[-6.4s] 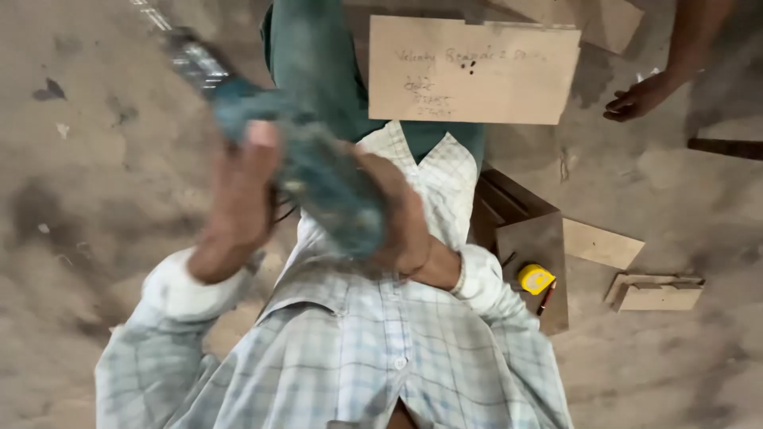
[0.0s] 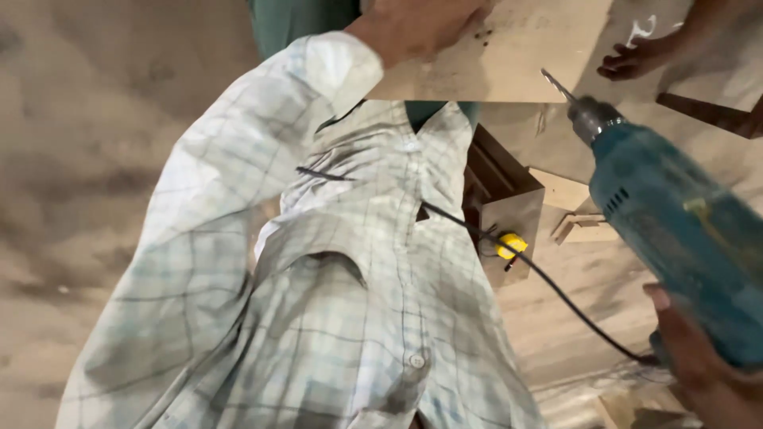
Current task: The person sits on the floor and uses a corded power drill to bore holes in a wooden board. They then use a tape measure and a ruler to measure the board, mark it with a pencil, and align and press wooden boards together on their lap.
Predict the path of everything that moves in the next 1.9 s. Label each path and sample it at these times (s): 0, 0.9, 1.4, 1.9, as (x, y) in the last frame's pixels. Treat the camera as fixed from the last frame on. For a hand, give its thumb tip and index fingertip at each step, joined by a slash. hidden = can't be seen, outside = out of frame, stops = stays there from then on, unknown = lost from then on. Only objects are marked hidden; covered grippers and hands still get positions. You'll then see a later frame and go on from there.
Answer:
teal corded power drill: (680, 226) (636, 248) (628, 180) (629, 123)
light wooden template board with writing: hidden (500, 25) (172, 14) (198, 22)
right hand: (644, 283)/(657, 263) (614, 289)/(676, 274) (609, 226)/(670, 206) (610, 174)/(675, 143)

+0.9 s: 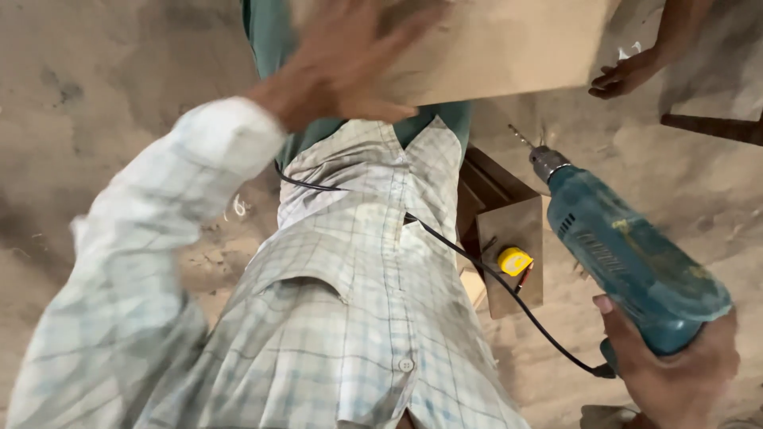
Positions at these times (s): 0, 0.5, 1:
teal corded power drill: (626, 256) (608, 186) (605, 131)
light wooden template board with writing: (477, 45) (195, 49) (221, 57)
left hand: (397, 117)/(434, 15) (248, 99)/(170, 43) (266, 96)/(205, 55)
right hand: (605, 298)/(670, 283) (591, 232)/(653, 212) (589, 180)/(653, 149)

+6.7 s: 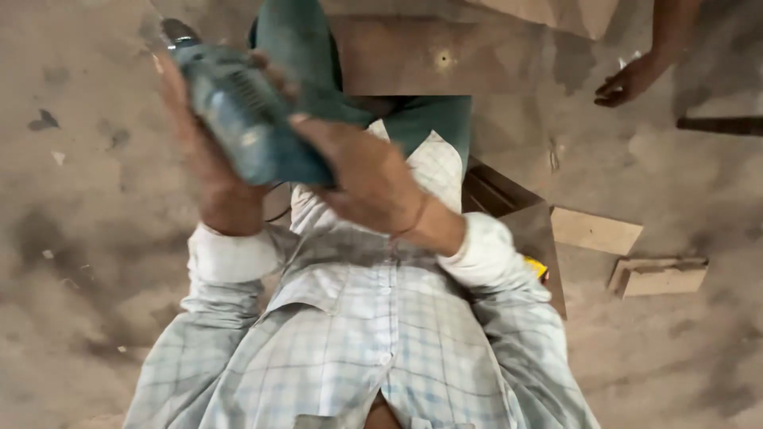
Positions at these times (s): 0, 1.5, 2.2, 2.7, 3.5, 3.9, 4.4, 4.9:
teal corded power drill: (244, 117) (208, 113) (191, 92) stops
yellow tape measure: (535, 267) (540, 209) (403, 169) (493, 74) (505, 64) (480, 78) (437, 118) (416, 104)
left hand: (149, 64)/(231, 48) (234, 80)/(218, 63) (393, 165)/(386, 157) (328, 20)/(319, 22) (327, 18)/(317, 35) (356, 26)/(350, 14) (420, 97)/(419, 89) (434, 117)/(444, 78)
right hand: (314, 178)/(309, 117) (566, 219)/(568, 203) (383, 179)/(404, 149) (486, 69)/(494, 59) (494, 53)/(501, 46) (466, 78)/(473, 69) (423, 114)/(429, 103) (490, 92)/(503, 77)

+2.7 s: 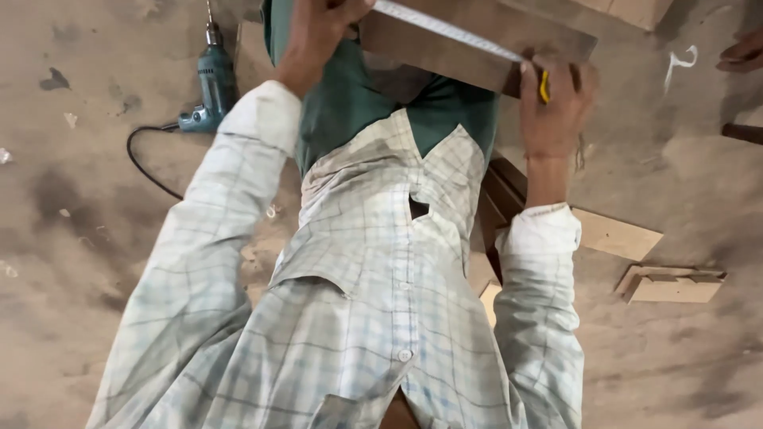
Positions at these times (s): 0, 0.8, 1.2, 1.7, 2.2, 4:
dark brown board with drilled hole: (475, 42) (475, 42) (475, 42) (475, 42) (475, 42) (495, 45)
yellow tape measure: (544, 85) (556, 74) (531, 90) (478, 128) (456, 110) (417, 16)
left hand: (366, 2)/(357, 3) outside/(352, 16) (397, 13)/outside (457, 98)/(457, 88) (468, 119)/(484, 78) unknown
right hand: (530, 72)/(541, 63) (542, 55)/(551, 48) (508, 81)/(518, 72) (457, 115)/(466, 104) (532, 98)/(548, 83) (577, 69)/(570, 80)

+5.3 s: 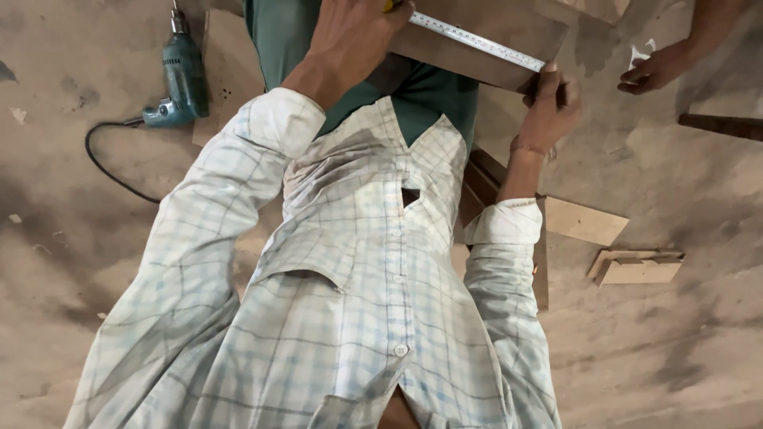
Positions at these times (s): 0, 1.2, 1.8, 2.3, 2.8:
dark brown board with drilled hole: (471, 38) (443, 5) stops
yellow tape measure: (391, 6) (426, 105) (421, 35) (498, 54) (497, 53)
left hand: (397, 17)/(404, 3) (339, 5)/(338, 2) outside outside outside
right hand: (555, 64)/(541, 80) (413, 98)/(419, 70) (407, 14)/(412, 11) (484, 22)/(490, 17) (489, 26)/(491, 16)

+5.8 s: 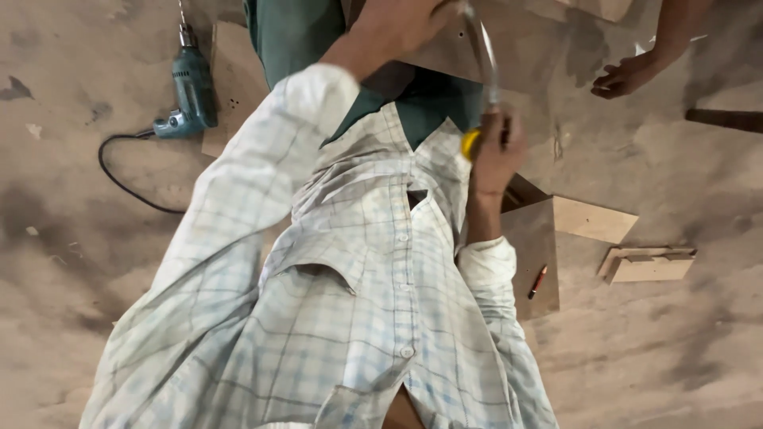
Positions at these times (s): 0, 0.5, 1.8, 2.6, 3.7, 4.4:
yellow tape measure: (473, 143) (482, 68) (477, 61) (526, 203) hidden (600, 108)
red pencil: (538, 281) (538, 281) (538, 281) (538, 281) (577, 283) (546, 276)
right hand: (495, 110)/(488, 116) (503, 17)/(507, 13) (494, 11)/(501, 9) (547, 171)/(530, 173) (604, 283)/(621, 281) (565, 294)/(576, 295)

